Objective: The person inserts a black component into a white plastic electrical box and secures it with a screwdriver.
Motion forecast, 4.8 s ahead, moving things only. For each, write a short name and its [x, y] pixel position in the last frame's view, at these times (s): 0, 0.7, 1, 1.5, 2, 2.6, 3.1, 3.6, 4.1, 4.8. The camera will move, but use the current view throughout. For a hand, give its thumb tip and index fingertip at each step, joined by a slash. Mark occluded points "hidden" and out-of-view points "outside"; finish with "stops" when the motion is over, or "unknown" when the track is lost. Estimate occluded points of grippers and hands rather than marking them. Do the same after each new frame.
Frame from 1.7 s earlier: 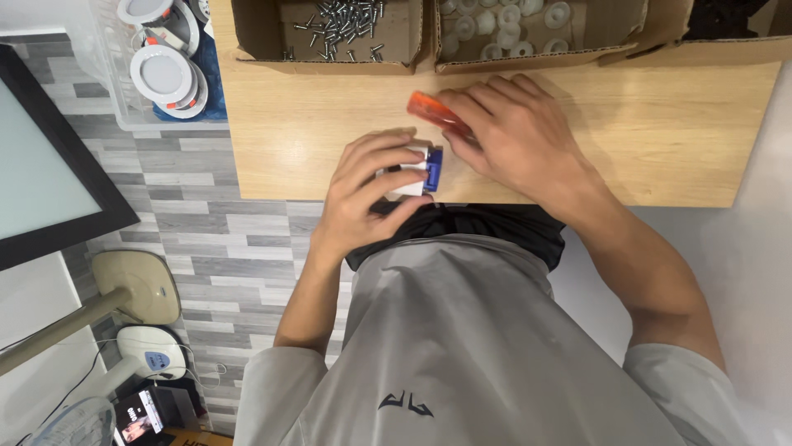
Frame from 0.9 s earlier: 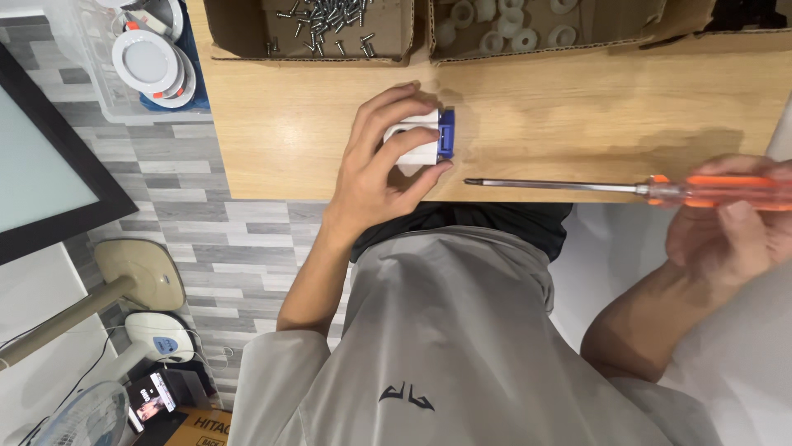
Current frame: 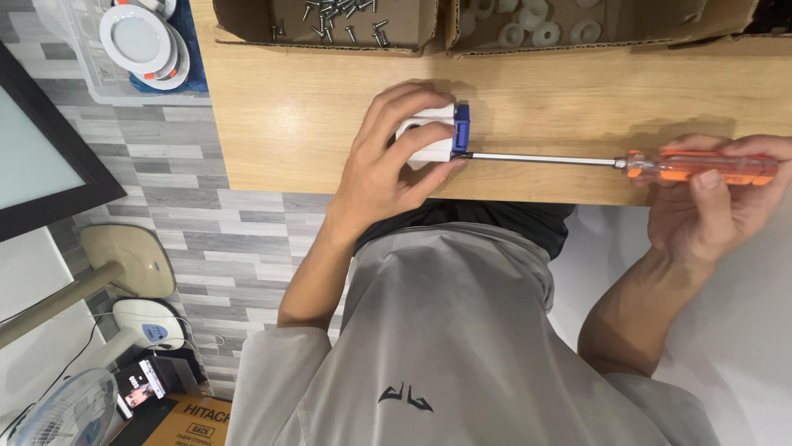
orange-handled screwdriver: [620, 162] [605, 167] [603, 168] [598, 172] [595, 175] [596, 178] [595, 176] [602, 176] stops
right hand: [702, 168]/[734, 154] [700, 160]/[685, 159] [677, 177]/[684, 160] [635, 197]/[674, 181] [648, 181]/[652, 169] [661, 178]/[653, 168] [685, 169]/[652, 158] [662, 204]/[682, 171] [654, 189]/[674, 172] [649, 195]/[681, 181]

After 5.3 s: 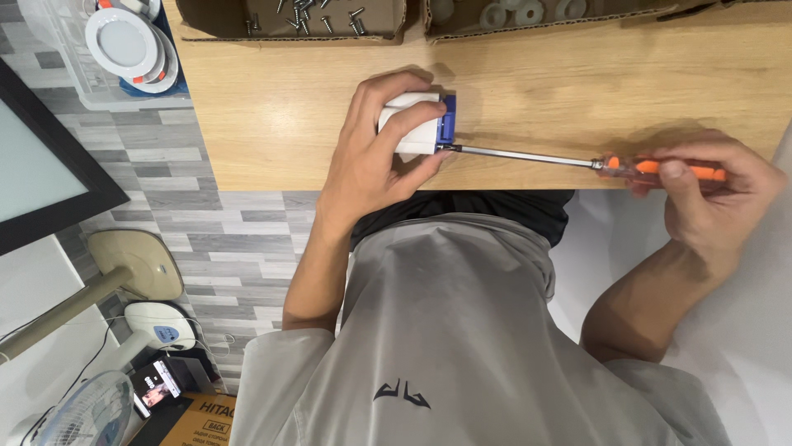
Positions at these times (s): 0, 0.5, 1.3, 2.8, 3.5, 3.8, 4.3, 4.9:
orange-handled screwdriver: [594, 164] [595, 165] [592, 165] [661, 161] [640, 144] [632, 151] [618, 155] [605, 159]
white plastic electrical box with blue cap: [418, 124] [419, 124] [420, 123] [400, 142] [420, 133] [424, 131] stops
left hand: [451, 145]/[441, 107] [450, 144]/[442, 107] [439, 143]/[438, 105] [327, 15]/[311, 10] [460, 161]/[436, 96] [454, 153]/[443, 126] [446, 151]/[446, 130] [436, 153]/[446, 131]
right hand: [663, 156]/[660, 150] [695, 150]/[656, 144] [671, 144]/[652, 152] [733, 198]/[752, 191] [748, 171]/[751, 149] [745, 172]/[749, 150] [723, 170]/[726, 149] [668, 174]/[693, 159]

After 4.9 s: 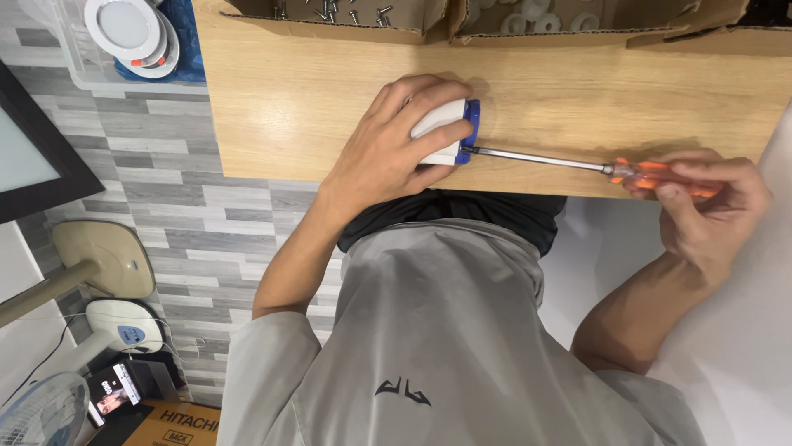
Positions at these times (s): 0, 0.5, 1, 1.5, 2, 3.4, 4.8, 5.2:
orange-handled screwdriver: [604, 168] [596, 173] [602, 166] [605, 173] [600, 175] [602, 176] [599, 185] [604, 179]
right hand: [662, 184]/[685, 172] [668, 168]/[652, 166] [650, 211]/[666, 145] [652, 186]/[676, 175] [670, 163]/[663, 168] [668, 174]/[666, 168] [659, 188]/[650, 178] [639, 197]/[663, 200]

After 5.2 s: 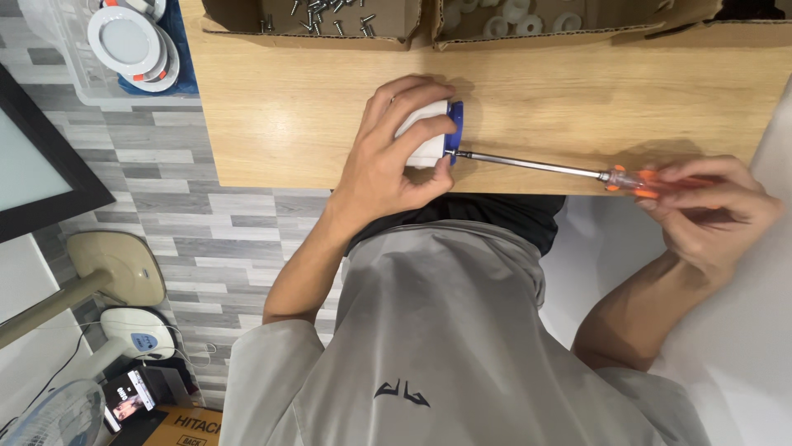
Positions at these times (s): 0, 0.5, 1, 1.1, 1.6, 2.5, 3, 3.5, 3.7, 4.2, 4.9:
orange-handled screwdriver: [601, 176] [630, 183] [653, 181] [653, 177] [636, 167] [613, 187] [609, 188] [600, 191] [595, 187] stops
white plastic electrical box with blue cap: [429, 133] [432, 133] [436, 138] [436, 138] [438, 133] [443, 148] [444, 150] [448, 150] stops
small silver screw: [452, 152] [467, 158] hidden hidden hidden hidden hidden hidden hidden hidden hidden
left hand: [448, 147]/[453, 130] [468, 158]/[459, 155] [385, 45]/[351, 37] [424, 106]/[402, 88] [474, 166]/[456, 105] [467, 172]/[460, 150] [462, 168]/[466, 151] [458, 167]/[478, 149] stops
right hand: [637, 194]/[662, 196] [673, 209]/[708, 215] [697, 211]/[736, 217] [709, 212]/[744, 200] [726, 190]/[741, 167] [697, 205]/[717, 181] [692, 203]/[704, 178] [671, 200]/[664, 182] [636, 207]/[663, 189] [666, 182]/[646, 185] [668, 171]/[646, 170]

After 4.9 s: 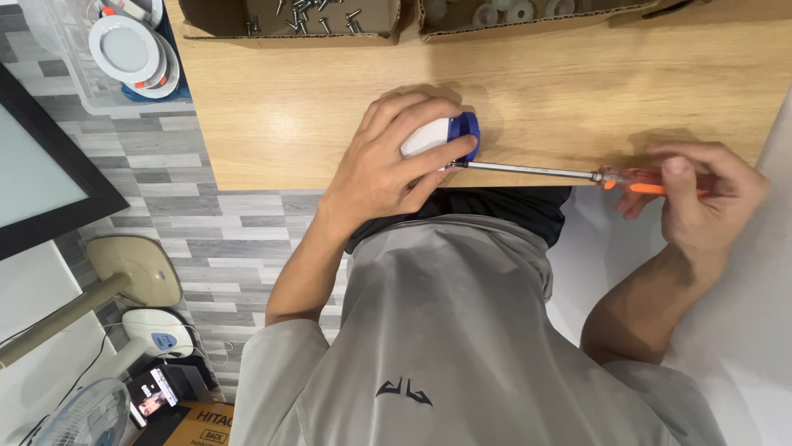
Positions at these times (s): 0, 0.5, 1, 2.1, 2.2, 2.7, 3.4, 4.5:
orange-handled screwdriver: [594, 176] [600, 173] [600, 171] [589, 163] [594, 160] [591, 164] [612, 161] [641, 167]
white plastic electrical box with blue cap: [439, 141] [438, 141] [439, 141] [448, 152] [448, 156] [447, 164] stops
left hand: [450, 158]/[472, 140] [449, 160]/[472, 139] [446, 158]/[470, 142] [451, 164]/[474, 153] [451, 165]/[473, 154] [456, 171]/[472, 163] [464, 163]/[474, 159] [355, 10]/[314, 28]
right hand: [673, 154]/[651, 154] [640, 198]/[678, 165] [639, 185]/[679, 166] [658, 151]/[649, 157] [654, 165]/[659, 155] [667, 151]/[650, 159] [661, 189]/[686, 183] [700, 200]/[729, 200]

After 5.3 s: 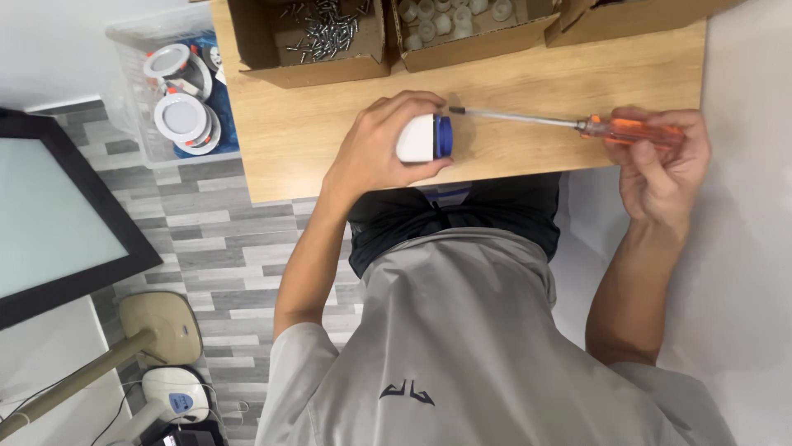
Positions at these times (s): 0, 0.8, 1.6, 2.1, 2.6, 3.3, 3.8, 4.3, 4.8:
orange-handled screwdriver: [574, 124] [573, 132] [570, 130] [566, 136] [561, 152] [559, 161] [556, 170] [553, 176] [556, 170]
left hand: [455, 161]/[441, 114] [442, 139]/[430, 111] [446, 136]/[433, 111] [448, 135]/[435, 118] [449, 154]/[433, 130] [434, 162]/[436, 150] [434, 163]/[444, 159] stops
right hand: [639, 142]/[654, 126] [652, 121]/[654, 118] [649, 119]/[649, 117] [651, 108]/[631, 120] [607, 166]/[630, 150] [602, 169]/[623, 149] [601, 159]/[606, 147] [609, 139]/[591, 150] [593, 177]/[615, 145]

